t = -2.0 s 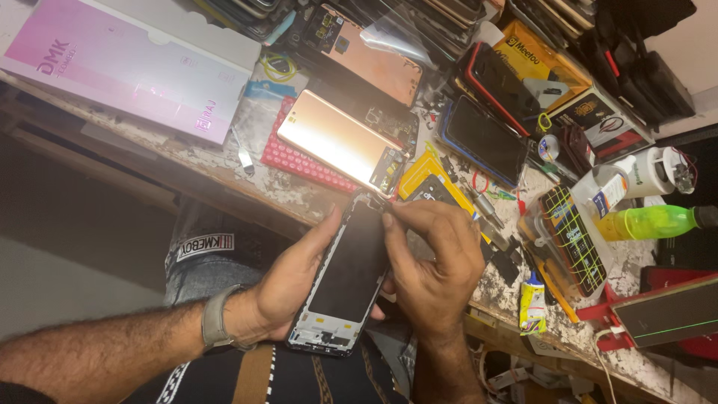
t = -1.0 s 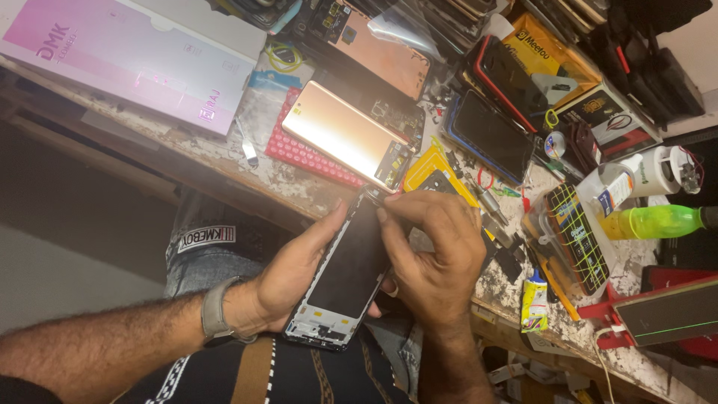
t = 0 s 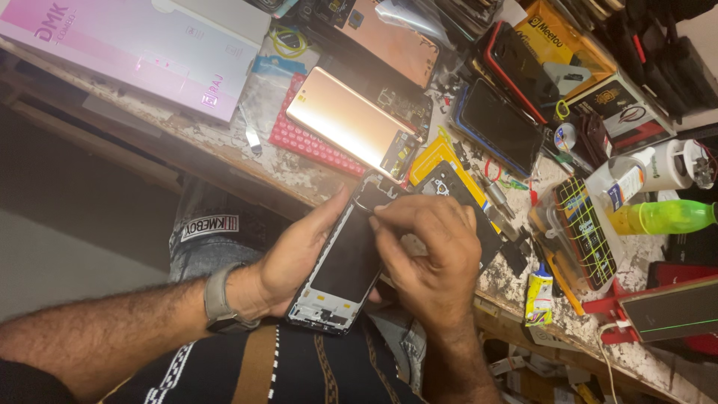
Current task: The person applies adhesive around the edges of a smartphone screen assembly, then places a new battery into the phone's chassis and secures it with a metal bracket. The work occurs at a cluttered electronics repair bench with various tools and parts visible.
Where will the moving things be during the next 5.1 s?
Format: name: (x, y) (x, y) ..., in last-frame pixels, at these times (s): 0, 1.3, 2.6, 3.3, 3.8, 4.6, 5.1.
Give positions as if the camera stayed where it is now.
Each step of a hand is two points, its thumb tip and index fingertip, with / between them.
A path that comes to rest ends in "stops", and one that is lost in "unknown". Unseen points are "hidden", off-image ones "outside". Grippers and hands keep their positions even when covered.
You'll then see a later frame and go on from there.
black and silver phone chassis: (346, 254) (351, 217) (360, 194) (355, 171) (351, 152) (346, 147) (345, 148)
metal tweezers: (371, 211) (338, 242) (330, 255) (326, 269) (331, 272) (349, 269) (362, 267)
left hand: (338, 189)/(389, 225) (336, 156)/(381, 181) (330, 134)/(393, 160) (310, 109)/(392, 141) (287, 101)/(384, 123) (274, 94)/(377, 129) (272, 95)/(377, 113)
right hand: (376, 222)/(383, 216) (343, 251)/(350, 248) (337, 265)/(345, 261) (333, 282)/(338, 273) (337, 284)/(345, 277) (357, 280)/(366, 277) (368, 277)/(378, 276)

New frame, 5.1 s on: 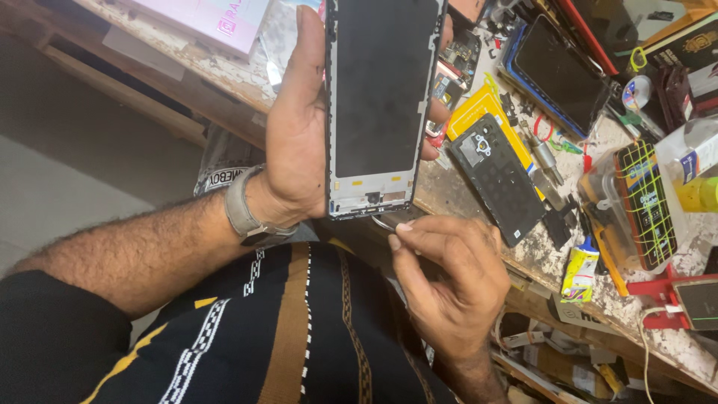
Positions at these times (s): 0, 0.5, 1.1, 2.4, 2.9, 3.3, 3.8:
black and silver phone chassis: (381, 88) (375, 92) (374, 99) (396, 193) (394, 189) (393, 185) (390, 178)
metal tweezers: (390, 228) (402, 226) (425, 217) (488, 137) (485, 140) (475, 148) (465, 162)
left hand: (301, 16)/(423, 44) (295, 17)/(417, 55) (293, 19)/(415, 41) (356, 116)/(444, 148) (353, 113)/(441, 146) (349, 104)/(441, 139) (344, 96)/(438, 127)
right hand: (396, 239)/(408, 238) (407, 237)/(418, 235) (429, 232)/(441, 230) (488, 153)/(509, 145) (485, 157)/(500, 149) (478, 166)/(490, 157) (469, 179)/(480, 169)

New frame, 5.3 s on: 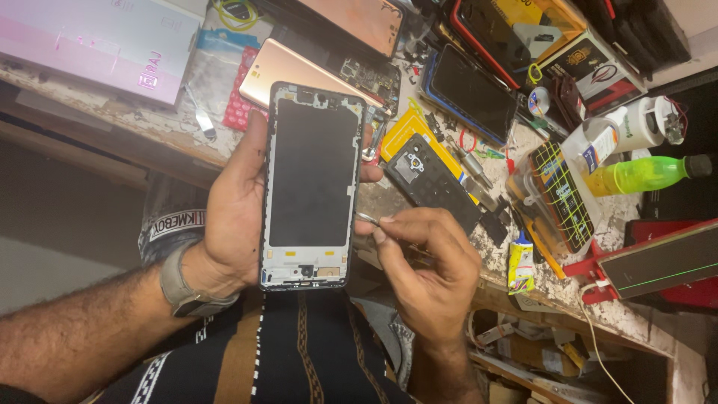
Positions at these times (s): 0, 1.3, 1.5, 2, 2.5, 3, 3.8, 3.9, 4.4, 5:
black and silver phone chassis: (312, 186) (279, 186) (263, 188) (276, 202) (384, 234) (377, 241) stops
metal tweezers: (375, 220) (381, 195) (369, 179) (377, 202) hidden hidden hidden hidden hidden hidden
yellow glue tube with blue nozzle: (522, 265) (522, 265) (522, 265) (522, 265) (563, 315) (518, 227) (475, 225) (477, 226) (484, 228) (488, 231)
left hand: (247, 116)/(345, 120) (219, 112)/(319, 113) (234, 122)/(311, 121) (256, 146)/(327, 146) (356, 157)/(433, 180) (349, 170)/(422, 194) (346, 178)/(418, 205) stops
right hand: (382, 234)/(389, 227) (385, 202)/(392, 196) (372, 194)/(381, 181) (531, 269)/(556, 269) (554, 313)/(564, 323) (493, 226)/(517, 221) (453, 223)/(477, 218) (455, 222)/(479, 217) (461, 226)/(486, 219) (465, 228)/(490, 221)

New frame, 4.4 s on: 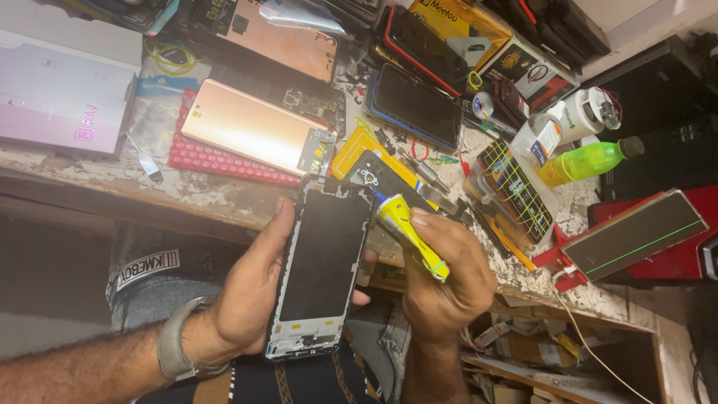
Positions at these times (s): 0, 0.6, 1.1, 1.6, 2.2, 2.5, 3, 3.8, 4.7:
yellow glue tube with blue nozzle: (409, 233) (415, 235) (413, 236) (410, 237) (412, 239) (402, 242) (369, 245) (356, 251) (352, 256)
left hand: (279, 203)/(359, 220) (278, 203)/(357, 219) (276, 203)/(355, 219) (274, 203)/(353, 218) (273, 202)/(355, 217) (271, 208)/(351, 224) (273, 220)/(345, 229) (266, 221)/(339, 220) (261, 215)/(336, 213)
right hand: (402, 232)/(419, 223) (407, 234)/(424, 224) (406, 234)/(424, 227) (406, 235)/(422, 227) (405, 236)/(421, 227) (397, 240)/(412, 230) (361, 250)/(378, 236) (347, 256)/(363, 242) (348, 259)/(361, 244)

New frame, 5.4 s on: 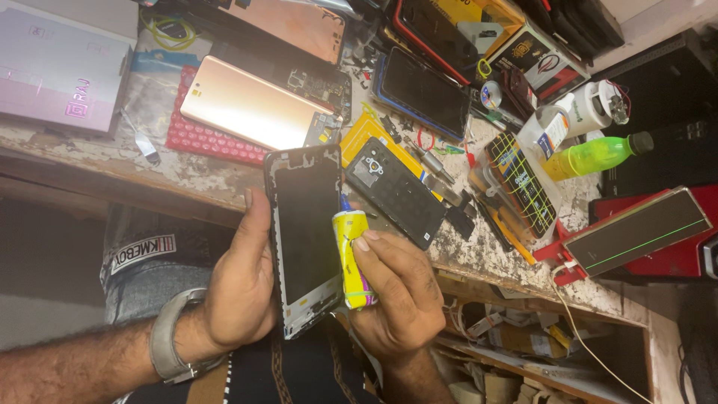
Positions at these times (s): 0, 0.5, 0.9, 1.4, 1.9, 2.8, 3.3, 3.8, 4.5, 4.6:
black and silver phone chassis: (307, 239) (303, 235) (299, 231) (295, 225) (289, 218) (279, 208) (272, 199) (267, 192) (291, 226) (276, 205)
yellow glue tube with blue nozzle: (353, 255) (349, 260) (347, 264) (346, 272) (344, 278) (342, 286) (343, 290) (347, 296) (394, 258) (389, 267)
left hand: (252, 194)/(340, 200) (243, 188)/(338, 189) (236, 184)/(324, 178) (230, 180)/(323, 173) (221, 171)/(317, 166) (208, 162)/(301, 145) (196, 154)/(298, 144) (187, 139)/(294, 135) (225, 164)/(313, 159) (203, 154)/(295, 147)
right hand: (349, 256)/(361, 242) (343, 261)/(355, 248) (334, 269)/(353, 253) (335, 271)/(350, 259) (335, 277)/(348, 263) (330, 287)/(346, 273) (333, 289)/(347, 277) (334, 300)/(353, 286) (381, 254)/(399, 247) (378, 262)/(394, 256)

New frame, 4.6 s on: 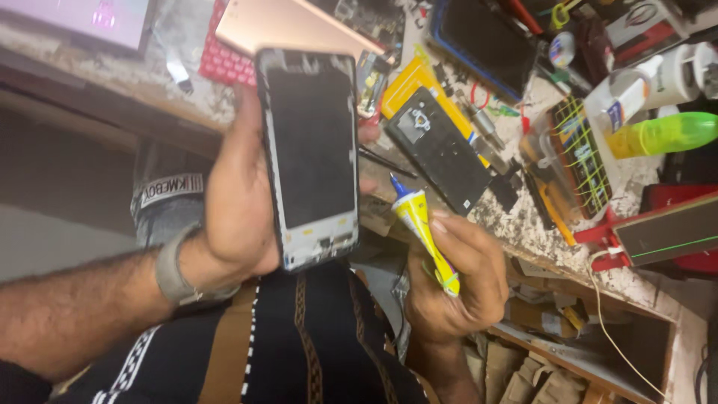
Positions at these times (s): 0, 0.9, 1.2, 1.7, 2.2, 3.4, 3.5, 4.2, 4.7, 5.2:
black and silver phone chassis: (312, 157) (289, 147) (284, 145) (280, 141) (277, 136) (341, 212) stops
yellow glue tube with blue nozzle: (425, 238) (377, 266) (375, 267) (374, 269) (377, 274) (423, 202) (423, 204) (420, 208) (420, 214) (419, 215)
left hand: (238, 89)/(338, 92) (198, 94)/(316, 84) (192, 91)/(316, 79) (187, 88)/(311, 74) (181, 83)/(307, 71) (289, 147)/(378, 170) stops
right hand: (412, 231)/(433, 228) (359, 260)/(384, 252) (354, 265)/(382, 253) (353, 265)/(382, 256) (359, 270)/(386, 262) (410, 201)/(435, 193) (408, 206)/(435, 194) (409, 212)/(432, 199) (408, 215)/(434, 203) (404, 218)/(431, 207)

